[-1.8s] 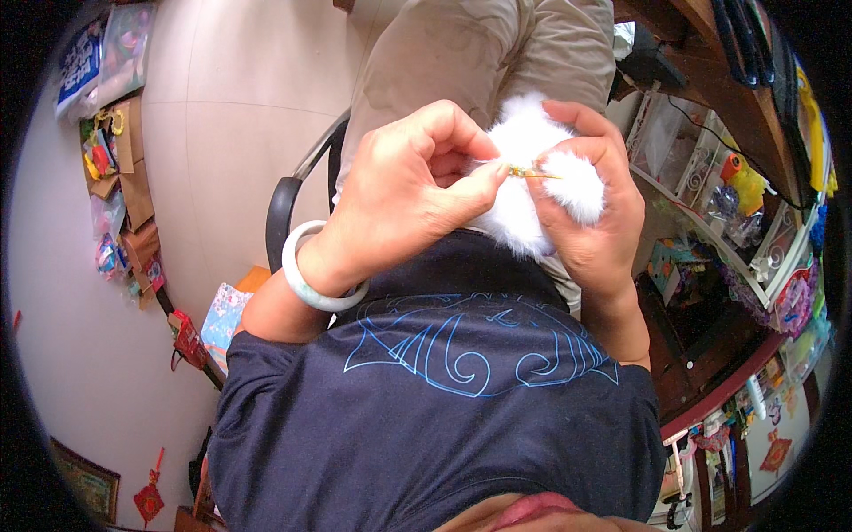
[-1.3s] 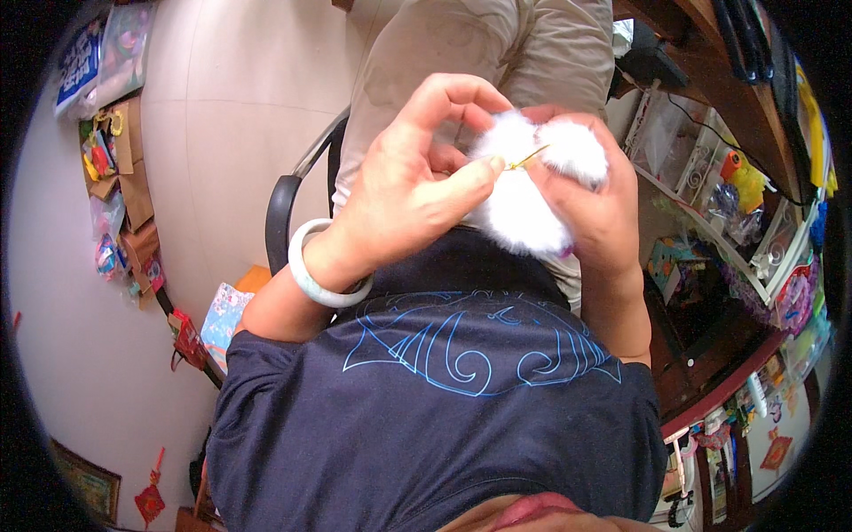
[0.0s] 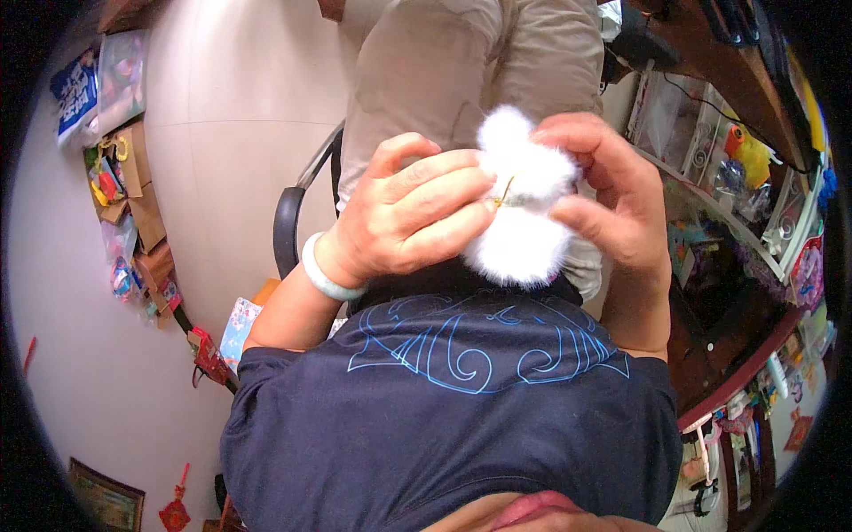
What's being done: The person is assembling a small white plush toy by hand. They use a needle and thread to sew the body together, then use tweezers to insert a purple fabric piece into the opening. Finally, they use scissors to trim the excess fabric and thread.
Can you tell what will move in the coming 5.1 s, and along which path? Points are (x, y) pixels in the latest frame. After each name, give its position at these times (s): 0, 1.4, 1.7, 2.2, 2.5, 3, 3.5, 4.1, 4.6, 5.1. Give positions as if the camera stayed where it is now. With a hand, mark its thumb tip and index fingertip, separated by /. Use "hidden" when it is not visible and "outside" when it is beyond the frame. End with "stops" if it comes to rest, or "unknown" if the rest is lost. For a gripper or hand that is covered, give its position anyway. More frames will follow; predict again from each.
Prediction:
white fluffy plush toy: (519, 206) (524, 217) (524, 217) (515, 195) (518, 193) (508, 185) (484, 186) (487, 183) (503, 181) (516, 188)
left hand: (470, 216)/(489, 206) (478, 230)/(486, 225) (477, 229)/(490, 223) (479, 259)/(496, 211) (499, 242)/(496, 190) (497, 211)/(494, 178) (462, 198)/(459, 174) (462, 192)/(461, 173) (484, 189)/(481, 164) (499, 189)/(496, 161)
right hand: (547, 199)/(545, 147) (552, 273)/(565, 272) (563, 266)/(573, 257) (535, 237)/(544, 195) (547, 226)/(558, 188) (528, 212)/(525, 178) (507, 224)/(508, 159) (513, 217)/(516, 175) (533, 223)/(547, 179) (529, 202)/(542, 161)

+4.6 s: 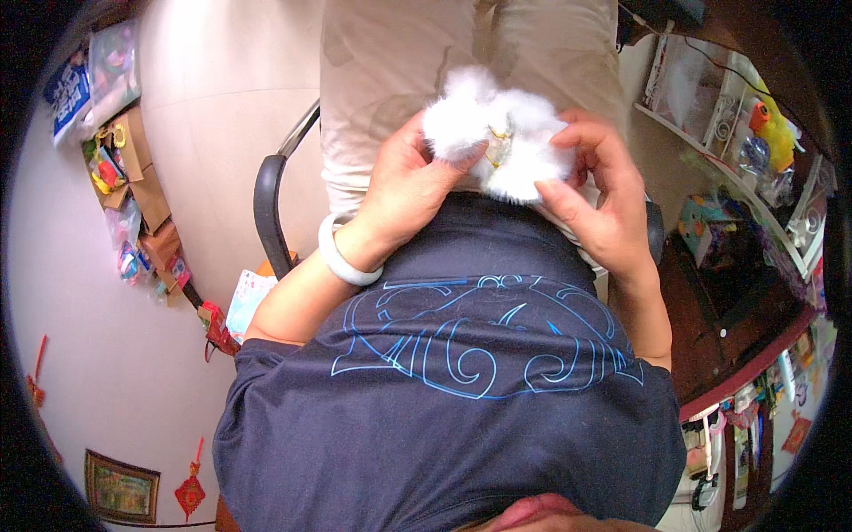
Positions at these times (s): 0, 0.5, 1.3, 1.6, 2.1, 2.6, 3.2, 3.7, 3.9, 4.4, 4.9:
white fluffy plush toy: (503, 138) (520, 147) (524, 149) (524, 148) (524, 150) (520, 155) (526, 156) (582, 112) hidden hidden hidden
left hand: (481, 147)/(478, 119) (498, 147)/(495, 115) (504, 142)/(506, 110) (506, 138)/(506, 109) (509, 144)/(502, 108) (499, 141)/(496, 110) (472, 127)/(454, 80) (518, 131)/(526, 62) unknown
right hand: (539, 187)/(556, 136) (535, 162)/(551, 116) (530, 157)/(547, 117) (526, 159)/(544, 115) (519, 167)/(538, 116) (516, 176)/(527, 123) (520, 167)/(532, 122) (699, 102)/(585, 78) unknown

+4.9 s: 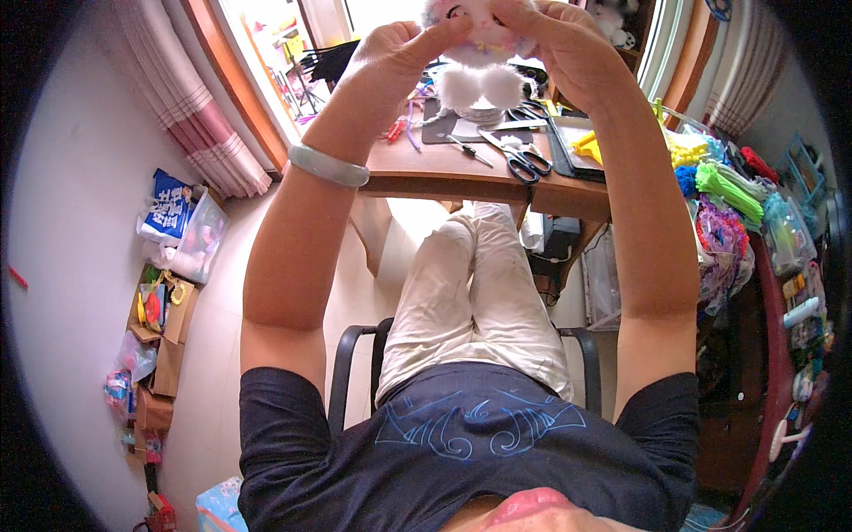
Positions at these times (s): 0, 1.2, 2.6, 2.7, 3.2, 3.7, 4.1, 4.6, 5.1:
white fluffy plush toy: (479, 35) (429, 84) (478, 376) (477, 352) (450, 209) (434, 134) (417, 132) (437, 112) (428, 122)
left hand: (466, 47)/(467, 43) (435, 91)/(422, 99) (463, 368)/(460, 339) (473, 374)/(457, 315) (454, 233)/(461, 207) (420, 104)/(446, 99) (412, 87)/(435, 80) (432, 96)/(438, 102) (429, 116)/(427, 118)
right hand: (502, 2)/(488, 19) (479, 42)/(461, 49) (490, 375)/(492, 357) (486, 360)/(496, 327) (480, 215)/(467, 188) (449, 70)/(446, 78) (447, 45)/(429, 63) (412, 154)/(403, 141) (431, 151)/(422, 146)

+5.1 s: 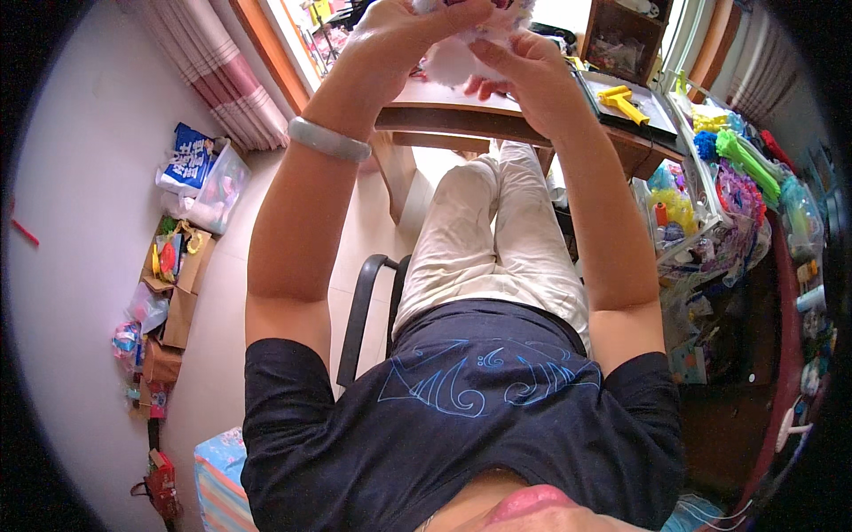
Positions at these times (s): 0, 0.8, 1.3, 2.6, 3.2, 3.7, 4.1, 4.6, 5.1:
white fluffy plush toy: (477, 21) (474, 22) (436, 18) (500, 13) (514, 13) (497, 28) (501, 35) (516, 55) (519, 63)
left hand: (482, 5)/(476, 19) (467, 13)/(471, 19) (441, 22)/(438, 24) (515, 76)/(513, 59) (480, 120)/(472, 79) (513, 77)/(517, 71) (510, 171)/(518, 168) (412, 113)/(422, 103) (419, 74)/(428, 61)
right hand: (478, 44)/(467, 51) (472, 138)/(466, 139) (483, 3)/(474, 11) outside outside outside outside outside (510, 4)/(507, 7)

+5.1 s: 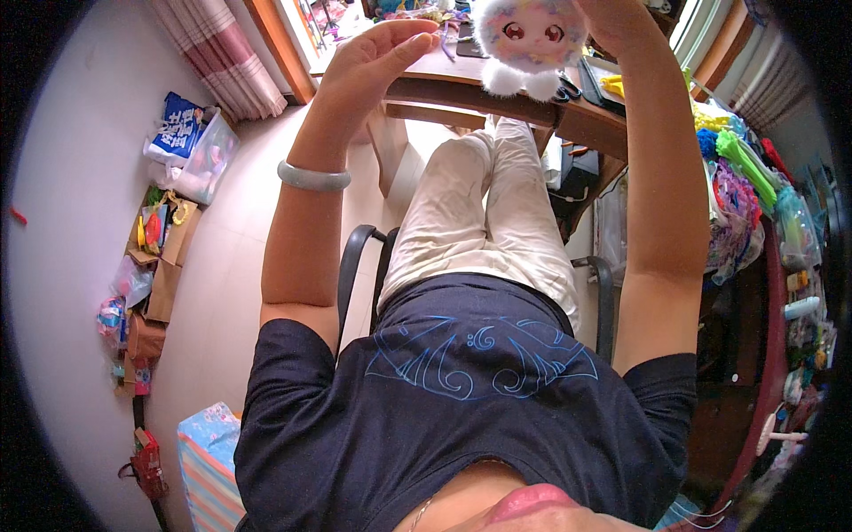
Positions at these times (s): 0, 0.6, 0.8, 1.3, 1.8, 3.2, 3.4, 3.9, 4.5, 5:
white fluffy plush toy: (528, 35) (499, 61) (493, 140) (479, 176) (490, 180) (489, 185) (490, 184) (490, 184) (492, 181) (495, 189)
left hand: (423, 36)/(433, 26) (439, 101)/(435, 69) (429, 148)/(456, 146) (474, 184)/(464, 157) (491, 174)/(482, 159) (481, 175)/(483, 169) (483, 174)/(481, 167) (485, 181)/(481, 168) (487, 169)/(481, 163) (471, 163)/(476, 145)
right hand: outside (525, 30)/(520, 26) (514, 162)/(515, 136) (486, 223)/(485, 196) (497, 177)/(496, 167) (511, 174)/(501, 173) (509, 177)/(502, 175) (497, 185)/(500, 176) (500, 184)/(505, 164) (506, 184)/(506, 166)

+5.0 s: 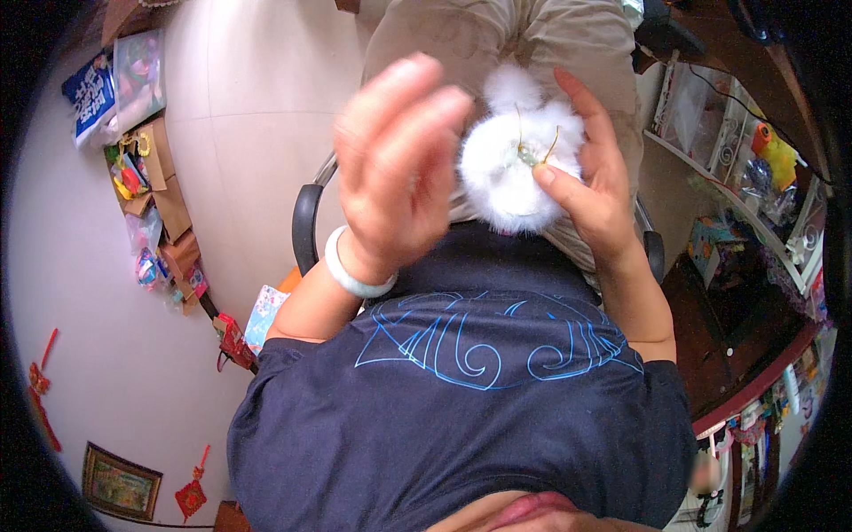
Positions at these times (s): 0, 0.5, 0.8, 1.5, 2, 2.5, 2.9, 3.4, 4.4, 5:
white fluffy plush toy: (518, 160) (535, 157) (532, 155) (510, 182) (505, 203) (499, 175) (499, 174) (502, 175) (508, 179) (505, 170)
left hand: (456, 130)/(469, 90) (536, 215)/(530, 114) (528, 184)/(516, 111) (508, 200)/(513, 130) (508, 204)/(523, 144) (506, 173)/(504, 123) (506, 175)/(505, 127) (507, 168)/(511, 128) (507, 174)/(498, 106) (504, 159)/(465, 78)
right hand: (542, 173)/(551, 76) (552, 171)/(571, 78) (548, 167)/(581, 81) (529, 181)/(526, 163) (532, 187)/(539, 171) (541, 163)/(551, 151) (526, 157)/(537, 147) (531, 158)/(533, 148) (527, 156)/(520, 133) (536, 145)/(511, 85)

